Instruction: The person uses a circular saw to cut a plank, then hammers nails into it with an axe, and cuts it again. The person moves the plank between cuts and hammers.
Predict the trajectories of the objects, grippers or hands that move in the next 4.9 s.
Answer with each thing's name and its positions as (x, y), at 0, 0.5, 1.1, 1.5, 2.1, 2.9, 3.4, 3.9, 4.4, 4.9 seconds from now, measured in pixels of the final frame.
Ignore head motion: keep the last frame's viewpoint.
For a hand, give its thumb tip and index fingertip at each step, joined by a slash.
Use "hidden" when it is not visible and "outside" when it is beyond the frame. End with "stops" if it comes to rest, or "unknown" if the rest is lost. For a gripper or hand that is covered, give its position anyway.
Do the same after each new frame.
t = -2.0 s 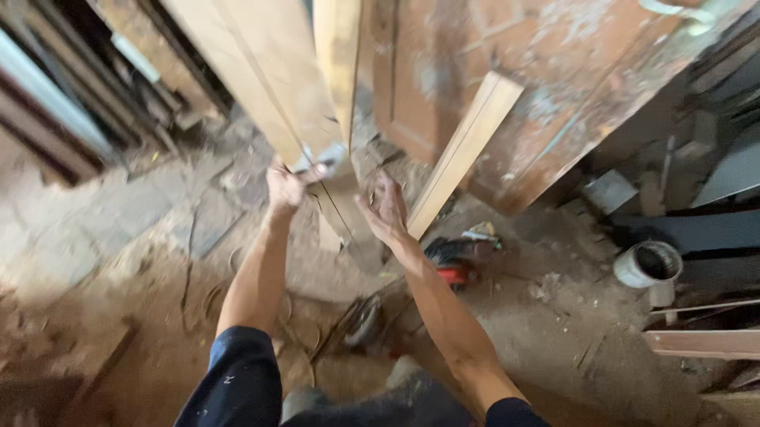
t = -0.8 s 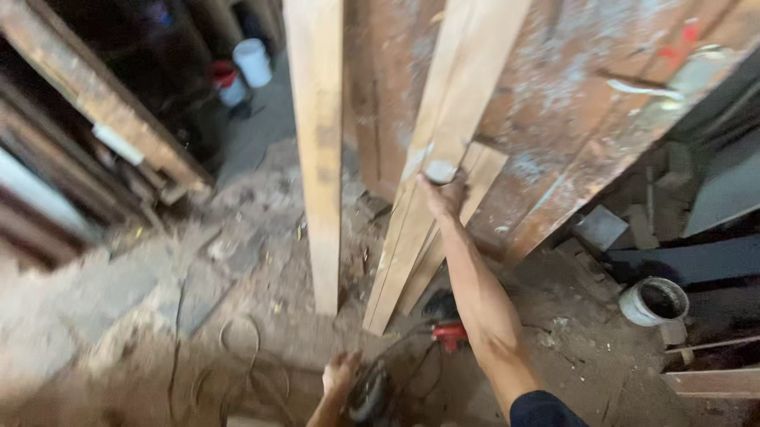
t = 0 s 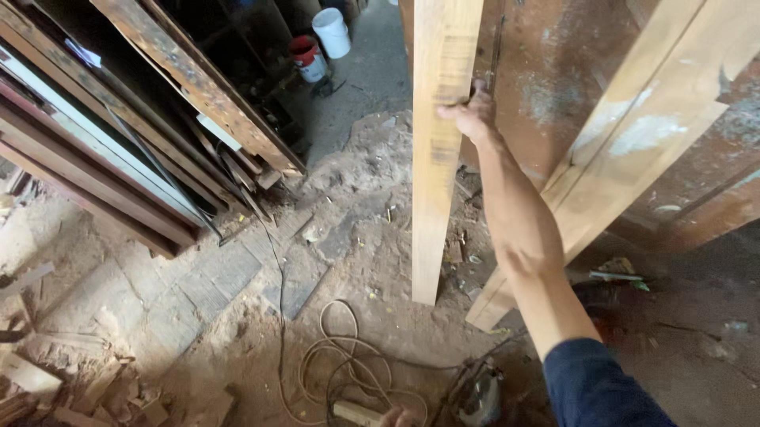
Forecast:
long pale plank with dark smudges: (442, 119) (378, 158) outside outside outside outside outside outside outside outside
left hand: (409, 379)/(404, 380) (382, 285)/(339, 273) outside outside outside outside outside outside outside outside
right hand: (437, 109)/(456, 86) (383, 180)/(399, 146) (284, 412)/(272, 375) outside outside outside outside outside outside outside

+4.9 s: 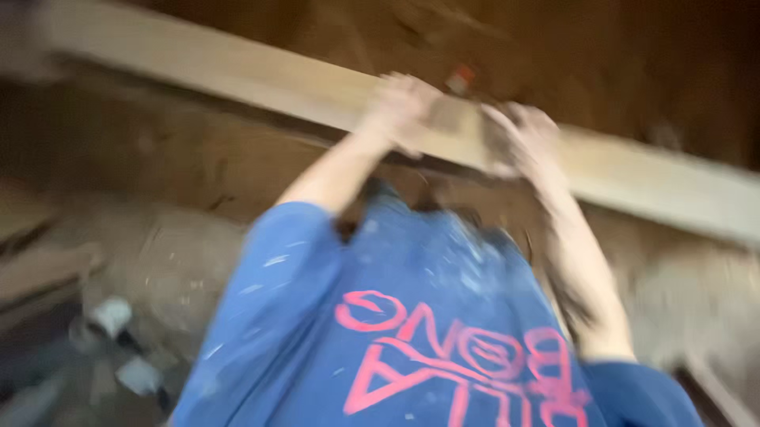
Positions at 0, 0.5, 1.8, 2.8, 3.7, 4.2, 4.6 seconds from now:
long pale plank with dark smudges: (445, 128) (453, 107) hidden (429, 140) (429, 140) (653, 210) outside
red and grey circular saw: hidden hidden (352, 266) (503, 309) (579, 395) outside outside
left hand: (405, 155)/(424, 83) (413, 130)/(439, 62) (363, 217)/(371, 211) (398, 144)/(403, 136) (479, 254)/(482, 243) (723, 275)/(745, 264) outside
right hand: (497, 165)/(488, 112) (442, 132)/(482, 93) (343, 256)/(355, 259) (466, 316)/(484, 315) (572, 426)/(597, 415) outside outside

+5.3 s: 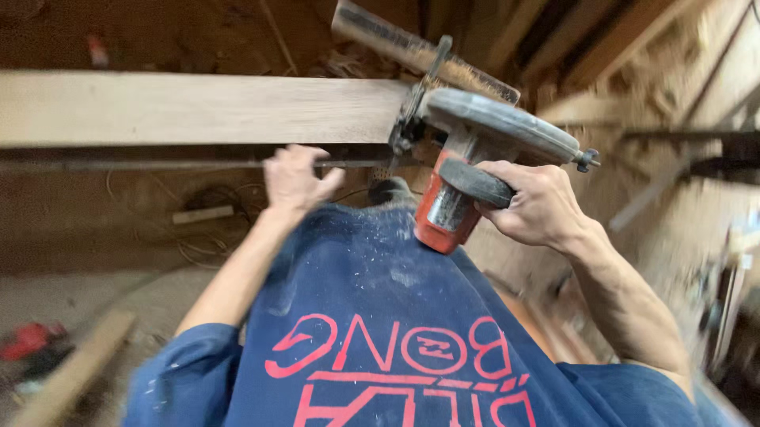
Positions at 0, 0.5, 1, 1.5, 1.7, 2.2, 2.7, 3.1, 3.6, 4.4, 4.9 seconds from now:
red and grey circular saw: (473, 154) (468, 122) (453, 121) (428, 118) (424, 122) (410, 127) (376, 136) (353, 146) (326, 142) (298, 140) (286, 142)
left hand: (338, 175)/(322, 156) (406, 131)/(390, 148) (393, 131)/(379, 144) (377, 129)/(345, 142) (373, 132)/(356, 145) (354, 137)/(359, 149) (322, 138)/(332, 154) (298, 141)/(311, 156) (278, 145)/(286, 158) (243, 142)/(257, 158) (244, 146)/(254, 165)
right hand: (481, 208)/(472, 175) (506, 161)/(484, 142) (485, 158)/(482, 140) (448, 156)/(452, 134) (439, 160)/(448, 139) (442, 166)/(430, 153) (407, 180)/(400, 163) (376, 186)/(374, 171) (341, 188)/(342, 172) (294, 185)/(289, 169) (263, 209)/(252, 155)

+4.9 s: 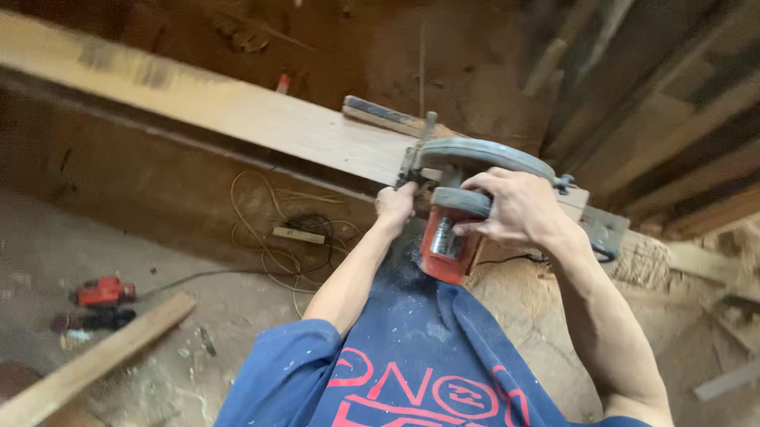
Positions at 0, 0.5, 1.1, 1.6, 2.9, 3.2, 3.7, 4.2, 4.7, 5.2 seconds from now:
red and grey circular saw: (469, 190) (468, 187) (469, 188) (422, 170) (331, 138) (315, 137) (282, 125) (261, 119) (245, 116) (197, 101)
left hand: (415, 183)/(413, 199) (415, 180)/(406, 197) (416, 180)/(412, 201) (376, 167)/(375, 188) (299, 141)/(303, 154) (287, 139)/(288, 158) (258, 129)/(258, 146) (238, 121)/(249, 132) (222, 118)/(234, 130) (186, 108)/(198, 124)
right hand: (460, 231)/(465, 190) (433, 217)/(448, 182) (437, 214)/(449, 186) (377, 194)/(398, 166) (268, 150)/(294, 120) (252, 151)/(278, 125) (208, 133)/(237, 108) (178, 123)/(208, 95) (156, 115)/(186, 88) (106, 97)/(133, 74)

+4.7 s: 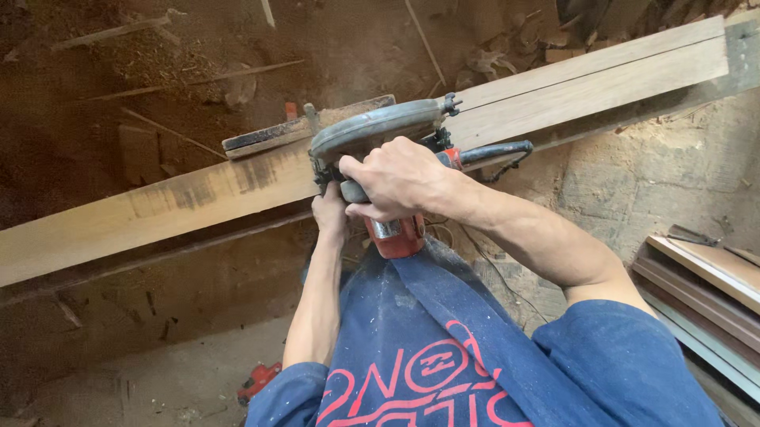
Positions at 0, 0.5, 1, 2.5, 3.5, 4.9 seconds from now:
red and grey circular saw: (380, 164) (337, 179) (300, 190) (232, 207) (142, 230) (46, 260)
left hand: (334, 181)/(345, 184) (303, 193)/(313, 201) (278, 199)/(282, 210) (228, 211)/(239, 223) (145, 238)/(167, 243) (73, 259)/(90, 265)
right hand: (353, 213)/(359, 171) (300, 227)/(305, 191) (250, 243)/(253, 208) (157, 272)/(161, 235) (61, 298)/(64, 260) outside

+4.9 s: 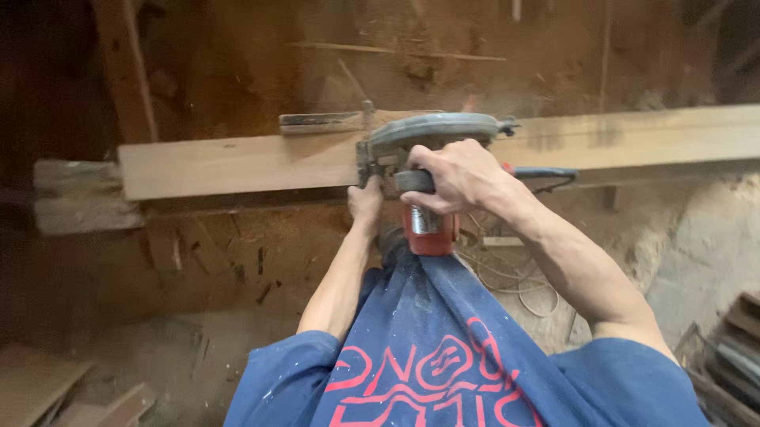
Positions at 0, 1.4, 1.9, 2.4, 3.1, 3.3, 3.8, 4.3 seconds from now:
red and grey circular saw: (430, 164) (334, 179) (291, 185) (247, 187) (205, 189) (192, 190) (158, 190) (122, 188)
left hand: (378, 177)/(365, 190) (301, 185)/(295, 196) (264, 189)/(262, 202) (222, 189)/(230, 203) (192, 192)/(194, 204) (178, 196)/(185, 204) (143, 190)/(160, 201) (123, 195)/(133, 203)
right hand: (407, 199)/(415, 167) (281, 210)/(295, 177) (225, 214)/(241, 184) (179, 217)/(197, 185) (116, 223)/(137, 191) (98, 226)/(122, 194) (61, 230)/(84, 196) (23, 225)/(32, 197)

